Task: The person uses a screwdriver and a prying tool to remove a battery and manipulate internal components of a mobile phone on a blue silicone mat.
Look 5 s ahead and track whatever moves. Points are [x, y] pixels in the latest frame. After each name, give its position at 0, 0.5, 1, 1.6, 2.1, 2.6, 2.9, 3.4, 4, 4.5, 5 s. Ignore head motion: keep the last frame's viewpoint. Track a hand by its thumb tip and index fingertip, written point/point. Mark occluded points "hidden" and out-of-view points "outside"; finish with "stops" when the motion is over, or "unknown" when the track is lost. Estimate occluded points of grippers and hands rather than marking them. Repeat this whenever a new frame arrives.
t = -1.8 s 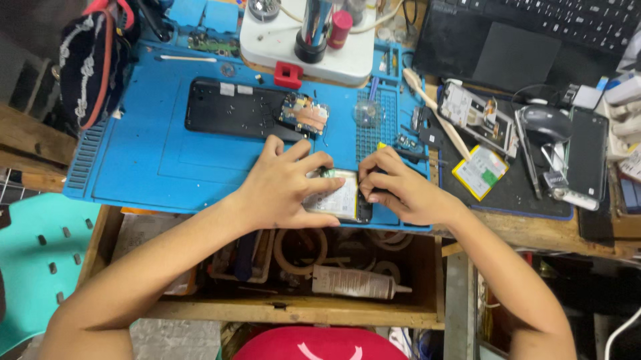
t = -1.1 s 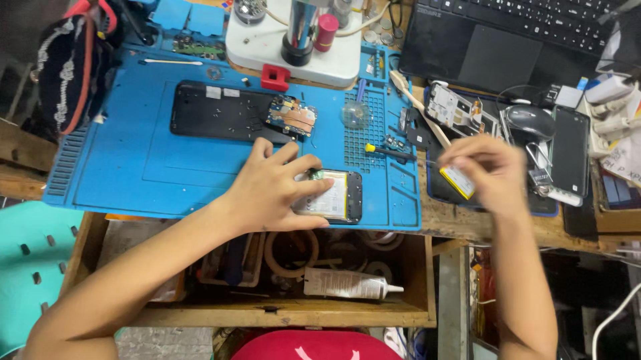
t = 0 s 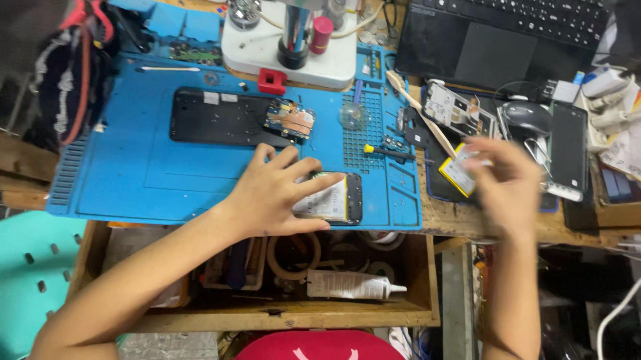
black precision screwdriver with yellow cap: [391, 153] [395, 139] [390, 162] [388, 166] [372, 176] [376, 177] [389, 166] [438, 162] [435, 166] [415, 167] [411, 167]
left hand: [324, 230]/[336, 179] [323, 228]/[329, 180] [322, 229]/[329, 183] [322, 227]/[329, 184] [322, 228]/[328, 184] [343, 192]/[351, 172] [352, 189]/[357, 177] [353, 194]/[347, 189] [353, 190]/[348, 184] [352, 196]/[352, 189] [351, 196]/[349, 192]
right hand: [462, 162]/[469, 146] [403, 153]/[410, 144] [378, 173]/[415, 136] [377, 175]/[413, 142] [368, 191]/[386, 163] [365, 192]/[389, 158] [382, 178]/[412, 140] [421, 167]/[475, 143] [419, 172]/[472, 148] [402, 173]/[451, 146] [396, 173]/[441, 142]

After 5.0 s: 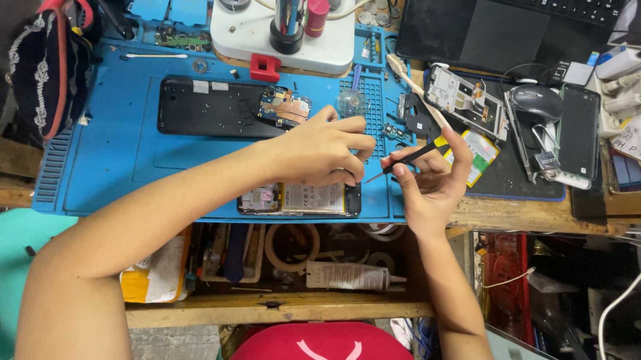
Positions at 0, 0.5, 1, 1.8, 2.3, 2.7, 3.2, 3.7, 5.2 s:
black precision screwdriver with yellow cap: [411, 158] [411, 157] [412, 157] [378, 167] [377, 167] [380, 166] [388, 162] [425, 156] [498, 169]
left hand: [348, 190]/[346, 185] [352, 187]/[350, 182] [345, 194]/[351, 178] [340, 203]/[357, 172] [346, 198]/[358, 173] [348, 186]/[356, 179] [350, 191]/[356, 183] [355, 186]/[349, 177] [391, 188]/[390, 183]
right hand: [395, 165]/[443, 131] [400, 163]/[444, 124] [400, 163]/[449, 129] [370, 177]/[396, 150] [368, 182]/[395, 150] [369, 181]/[398, 147] [380, 172]/[410, 139] [410, 165]/[462, 133] [470, 169]/[540, 168]

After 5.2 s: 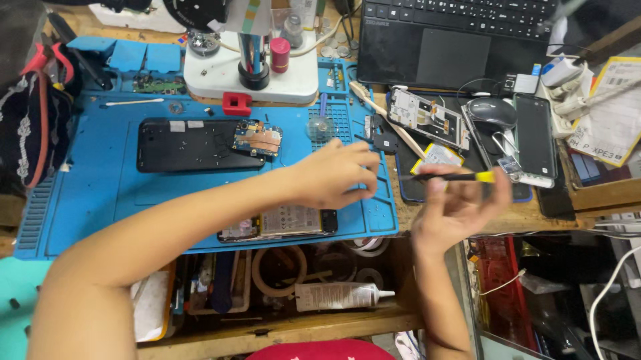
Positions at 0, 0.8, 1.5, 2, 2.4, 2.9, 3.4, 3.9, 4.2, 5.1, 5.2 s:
black precision screwdriver with yellow cap: [453, 177] [363, 198] [352, 203] [347, 200] [345, 198] [349, 199] [357, 190] [393, 186] [437, 176] [354, 213] [355, 214]
left hand: [364, 205]/[363, 200] [309, 236]/[324, 197] [307, 233]/[321, 198] [312, 212]/[320, 195] [312, 210]/[319, 195] [312, 214]/[318, 202] [318, 221]/[323, 207] [349, 222]/[353, 207] [376, 218]/[372, 211] [306, 207]/[316, 194] [306, 206]/[314, 193]
right hand: [429, 180]/[487, 172] [357, 205]/[384, 177] [340, 213]/[361, 188] [340, 213]/[353, 187] [337, 210]/[351, 179] [348, 211]/[361, 183] [353, 201]/[378, 161] [380, 197]/[426, 168] [419, 184]/[475, 159] [347, 223]/[366, 191] [348, 222]/[368, 192]

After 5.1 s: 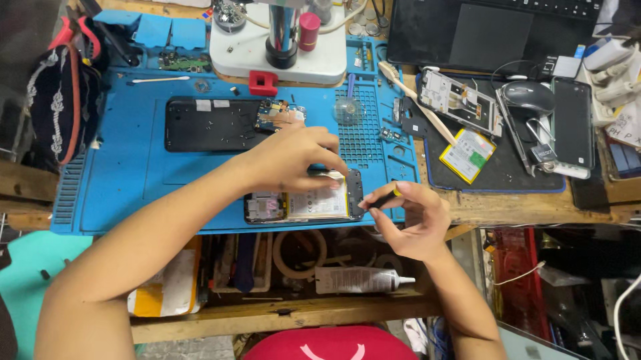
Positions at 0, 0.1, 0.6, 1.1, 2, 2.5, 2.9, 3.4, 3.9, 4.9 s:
black precision screwdriver with yellow cap: [384, 200] [384, 201] [387, 200] [381, 207] [374, 210] [376, 206] [377, 210] [373, 213] [376, 207] [382, 217]
left hand: [332, 191]/[343, 178] [332, 189]/[341, 177] [332, 181]/[334, 172] [332, 180]/[331, 171] [334, 182]/[333, 172] [333, 183]/[332, 173] [336, 183]/[335, 172] [338, 184]/[337, 174] [343, 201]/[348, 188] [356, 237]/[357, 221]
right hand: [374, 210]/[400, 178] [374, 209]/[402, 179] [376, 211]/[408, 182] [371, 214]/[401, 192] [363, 218]/[384, 200] [368, 217]/[390, 189] [368, 219]/[388, 196] [367, 221]/[386, 202] [368, 219]/[390, 189] [374, 228]/[400, 204]

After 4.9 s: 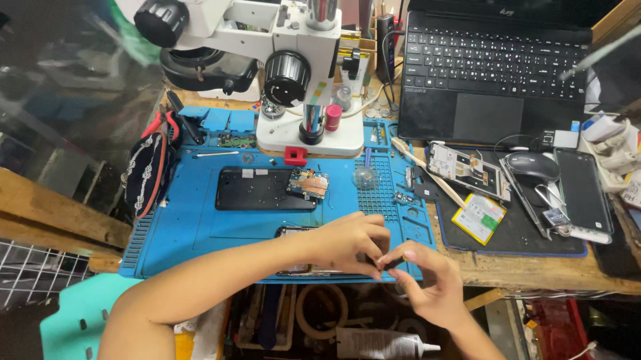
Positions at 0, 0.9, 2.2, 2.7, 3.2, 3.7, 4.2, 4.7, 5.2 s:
black precision screwdriver with yellow cap: [394, 263] [396, 264] [422, 241] [394, 234] [381, 232] [368, 231] [376, 225] [373, 227] [370, 231]
left hand: [373, 286]/[374, 271] [377, 283]/[375, 269] [390, 232]/[389, 229] [343, 263]/[352, 235] [313, 273]/[320, 243] [313, 272]/[314, 247] [313, 272]/[312, 248] [314, 270]/[313, 248] [331, 263]/[333, 246]
right hand: [388, 275]/[407, 250] [392, 272]/[411, 248] [412, 247]/[452, 225] [381, 243]/[412, 223] [372, 240]/[394, 218] [367, 246]/[377, 219] [364, 240]/[385, 207] [367, 240]/[382, 210] [363, 247]/[381, 217]

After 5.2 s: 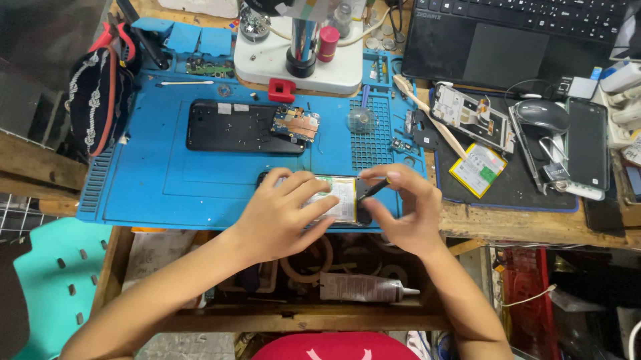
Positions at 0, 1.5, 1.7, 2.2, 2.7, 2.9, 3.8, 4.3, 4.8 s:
black precision screwdriver with yellow cap: [376, 188] [397, 197] [389, 201] [383, 211] [372, 221] [373, 218] [376, 211] [377, 211] [402, 205]
left hand: [329, 221]/[333, 202] [353, 207]/[350, 191] [332, 237]/[343, 186] [340, 234]/[349, 181] [340, 232]/[349, 182] [341, 233]/[350, 184] [341, 234]/[351, 187] [343, 237]/[355, 200] [354, 231]/[355, 221]
right hand: [365, 204]/[391, 174] [385, 207]/[423, 180] [376, 208]/[410, 183] [371, 217]/[402, 192] [367, 235]/[382, 215] [361, 226]/[384, 203] [365, 222]/[389, 194] [374, 223]/[396, 193] [390, 215]/[427, 187]

